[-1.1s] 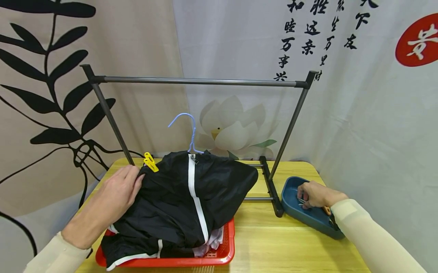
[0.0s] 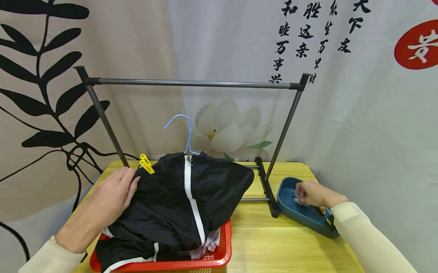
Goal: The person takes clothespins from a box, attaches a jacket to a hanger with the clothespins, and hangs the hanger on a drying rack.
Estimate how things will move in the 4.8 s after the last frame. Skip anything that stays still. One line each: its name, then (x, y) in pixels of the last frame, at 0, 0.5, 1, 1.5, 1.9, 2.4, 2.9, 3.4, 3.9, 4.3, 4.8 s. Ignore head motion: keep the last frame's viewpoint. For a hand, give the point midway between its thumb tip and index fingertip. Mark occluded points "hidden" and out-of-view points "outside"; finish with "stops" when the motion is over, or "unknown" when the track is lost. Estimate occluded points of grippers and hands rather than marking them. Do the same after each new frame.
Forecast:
light grey clothespin: (298, 199) (297, 195) (296, 191) (294, 189) (293, 189) (291, 189) (286, 188) (281, 186) (272, 182) (267, 178) (262, 172)
right hand: (293, 198) (292, 194) (289, 191) (288, 190) (286, 188) (283, 184) (280, 184) (274, 184) (268, 181) (265, 177) (260, 173)

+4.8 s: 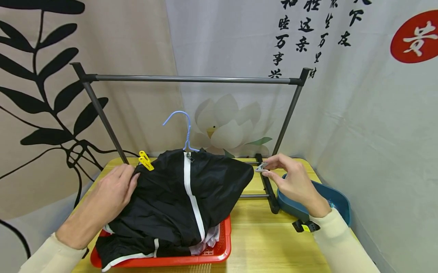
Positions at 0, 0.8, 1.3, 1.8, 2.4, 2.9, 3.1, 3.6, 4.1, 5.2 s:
light grey clothespin: (261, 168) (256, 164) (250, 160) (241, 156) (233, 154) stops
right hand: (260, 169) (257, 165) (251, 160) (243, 156) (235, 153) (230, 154) stops

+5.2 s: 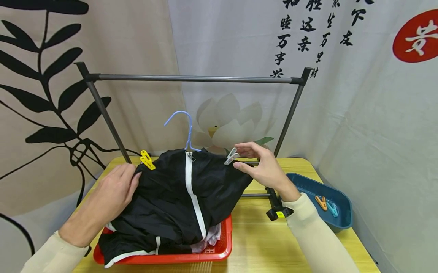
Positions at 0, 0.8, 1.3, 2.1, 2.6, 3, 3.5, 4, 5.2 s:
black jacket on blue hanger with yellow clothespin: (182, 196) (182, 197) (183, 196) (184, 196) (184, 193) (185, 190) (187, 186) (190, 181) (195, 180)
light grey clothespin: (231, 156) (232, 159) (234, 162) (236, 165) (239, 163) (241, 159) (244, 154) (247, 151) (250, 151)
left hand: (134, 179) (134, 179) (136, 178) (135, 170) (130, 168) (126, 175) (135, 183) (148, 191) (177, 202)
right hand: (230, 156) (227, 170) (230, 174) (234, 176) (237, 174) (239, 172) (243, 169) (246, 165) (247, 164)

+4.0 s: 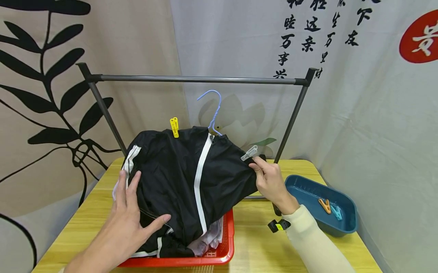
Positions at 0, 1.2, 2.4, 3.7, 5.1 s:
black jacket on blue hanger with yellow clothespin: (192, 184) (197, 182) (202, 187) (210, 178) (213, 176)
light grey clothespin: (250, 153) (252, 152) (253, 157) (265, 153) (269, 153)
left hand: (150, 193) (178, 204) (185, 212) (168, 183) (181, 183)
right hand: (249, 167) (249, 166) (252, 172) (261, 166) (265, 167)

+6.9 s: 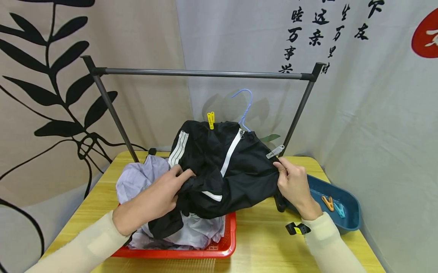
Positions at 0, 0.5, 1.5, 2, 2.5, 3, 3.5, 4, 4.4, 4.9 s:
black jacket on blue hanger with yellow clothespin: (220, 169) (228, 163) (249, 153) (261, 150) (261, 154) (260, 155) (263, 152) (260, 155) stops
light grey clothespin: (276, 152) (280, 150) (291, 146) (302, 144) (299, 143) (300, 144) (304, 144) (302, 145) stops
left hand: (183, 185) (189, 164) (226, 147) (241, 146) (240, 155) (238, 157) (240, 157) (225, 164) (217, 162) (190, 147)
right hand: (271, 165) (275, 164) (284, 159) (295, 157) stops

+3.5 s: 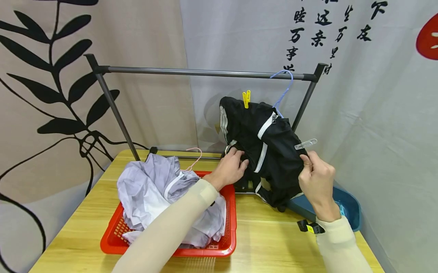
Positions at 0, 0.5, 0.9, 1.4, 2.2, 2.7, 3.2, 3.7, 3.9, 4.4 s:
left hand: (241, 157) (226, 163) (218, 161) (192, 147) (138, 132) (108, 115) (111, 110) (114, 113) stops

